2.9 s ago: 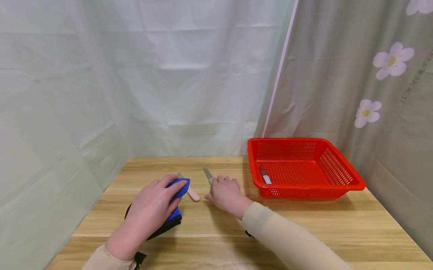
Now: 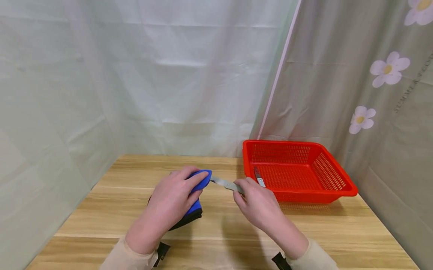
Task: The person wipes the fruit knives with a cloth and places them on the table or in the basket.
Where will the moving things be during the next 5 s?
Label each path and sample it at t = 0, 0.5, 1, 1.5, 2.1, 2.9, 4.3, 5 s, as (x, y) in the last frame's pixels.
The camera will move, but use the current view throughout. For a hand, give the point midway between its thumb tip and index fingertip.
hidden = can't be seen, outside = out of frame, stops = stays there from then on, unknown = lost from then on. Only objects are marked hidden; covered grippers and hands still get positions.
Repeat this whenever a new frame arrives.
blue and black cloth: (195, 202) (205, 203) (212, 205) (213, 206) (210, 205) (202, 200) (202, 199) (214, 208)
green-handled fruit knife: (228, 185) (234, 186) (235, 183) stops
left hand: (198, 183) (210, 185) (217, 187) (219, 187) (216, 186) (206, 180) (206, 179) (219, 189)
right hand: (228, 191) (231, 191) (233, 189) stops

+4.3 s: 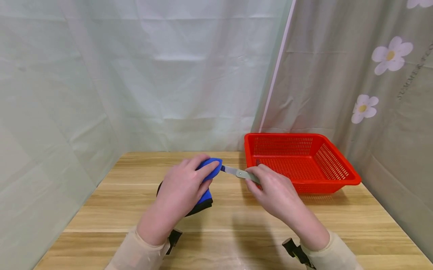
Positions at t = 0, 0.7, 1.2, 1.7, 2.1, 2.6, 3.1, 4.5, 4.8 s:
blue and black cloth: (206, 193) (218, 202) (216, 202) (212, 199) (208, 197) (203, 193) (200, 192) stops
left hand: (209, 173) (222, 183) (222, 183) (216, 180) (212, 178) (206, 173) (202, 171) (201, 167) (201, 167)

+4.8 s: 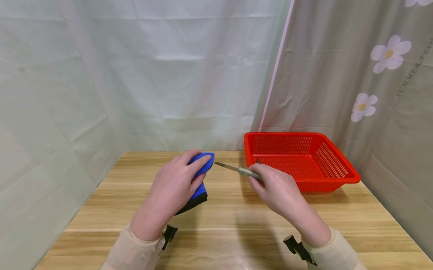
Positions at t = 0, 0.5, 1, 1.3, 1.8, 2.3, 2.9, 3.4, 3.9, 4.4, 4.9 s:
blue and black cloth: (200, 187) (204, 190) (210, 195) (214, 198) (218, 202) (217, 204) (214, 201) (210, 198) (205, 194) (200, 192) (198, 191)
green-handled fruit knife: (240, 170) (241, 172) (240, 174) (239, 175) (237, 178) (236, 179) (236, 178) (236, 177) stops
left hand: (201, 166) (205, 169) (212, 174) (217, 177) (221, 182) (221, 182) (217, 180) (212, 177) (206, 173) (201, 170) (199, 169)
right hand: (242, 180) (240, 179) (238, 180) stops

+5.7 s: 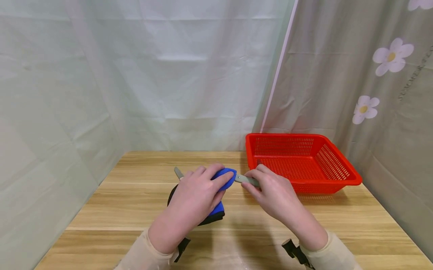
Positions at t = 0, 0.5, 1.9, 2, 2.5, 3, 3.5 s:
blue and black cloth: (219, 205) (217, 205) (206, 194) (205, 194) (202, 193) (209, 196) (216, 199)
green-handled fruit knife: (239, 178) (239, 179) (239, 176) (239, 176) (240, 174) (256, 164) (271, 158)
left hand: (222, 184) (221, 184) (207, 174) (206, 173) (203, 172) (210, 175) (217, 180)
right hand: (236, 185) (236, 185) (237, 183) (237, 183) (240, 182) (255, 172) (270, 167)

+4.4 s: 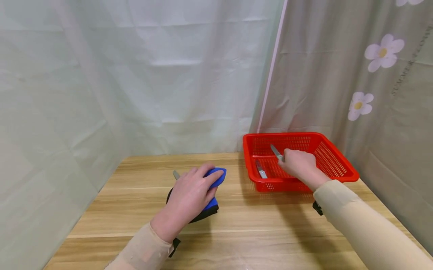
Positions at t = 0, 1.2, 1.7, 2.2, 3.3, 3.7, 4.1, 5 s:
blue and black cloth: (212, 201) (204, 203) (202, 201) (196, 201) (170, 206) (165, 205) (161, 207) (157, 208)
green-handled fruit knife: (279, 156) hidden hidden (274, 171) stops
pink-handled fruit knife: (176, 175) (176, 175) (176, 175) (176, 175) (176, 175) (176, 175) (176, 175) (183, 184)
left hand: (213, 180) (205, 182) (202, 181) (196, 181) (170, 184) (165, 185) (159, 186) (155, 188)

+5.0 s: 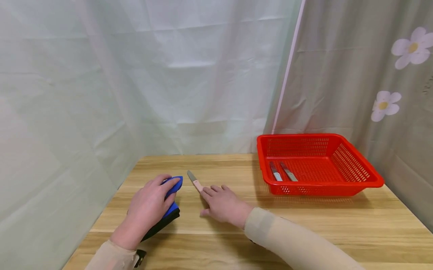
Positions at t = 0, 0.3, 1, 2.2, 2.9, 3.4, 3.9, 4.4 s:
blue and black cloth: (172, 207) (173, 207) (177, 208) (184, 210) (187, 209) stops
pink-handled fruit knife: (197, 184) (197, 185) (212, 190) (232, 198) (231, 193) (230, 192) (229, 194) (230, 197)
left hand: (170, 187) (171, 188) (174, 189) (182, 190) (185, 190) (185, 190) (184, 190) (187, 189)
right hand: (192, 203) (195, 204) (212, 207) (228, 205) (226, 198) (227, 198) (229, 195) (231, 197)

